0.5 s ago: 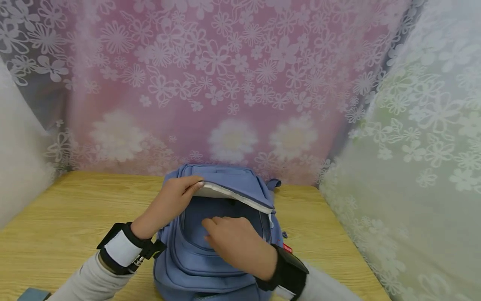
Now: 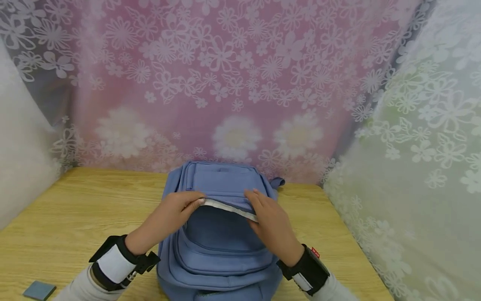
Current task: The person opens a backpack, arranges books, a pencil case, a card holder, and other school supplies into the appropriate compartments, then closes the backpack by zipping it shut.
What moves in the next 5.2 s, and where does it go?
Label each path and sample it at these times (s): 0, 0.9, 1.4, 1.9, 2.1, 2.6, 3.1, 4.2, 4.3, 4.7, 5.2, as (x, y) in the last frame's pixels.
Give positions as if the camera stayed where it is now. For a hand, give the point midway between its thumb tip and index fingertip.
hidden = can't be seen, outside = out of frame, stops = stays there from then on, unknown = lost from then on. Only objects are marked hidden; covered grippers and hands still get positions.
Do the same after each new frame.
small teal card holder: (39, 291) (39, 291) (70, 275) (90, 265) (132, 245) hidden hidden hidden hidden hidden hidden
right hand: (250, 207) (247, 203) (247, 206) (246, 203) (248, 199) (252, 187) (250, 195) (275, 202) (274, 201) (272, 206) (278, 221)

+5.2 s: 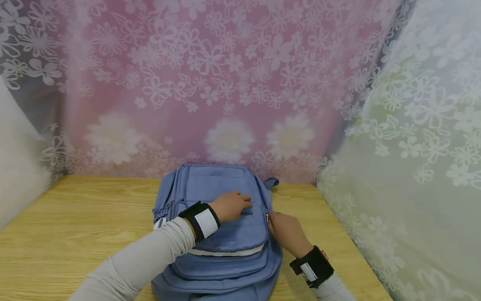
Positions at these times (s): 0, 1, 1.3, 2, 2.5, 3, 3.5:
left hand: (251, 207) (244, 209) (229, 232) (217, 283) (205, 266) (163, 238) (167, 199)
right hand: (274, 222) (222, 264) (228, 268) (232, 257) stops

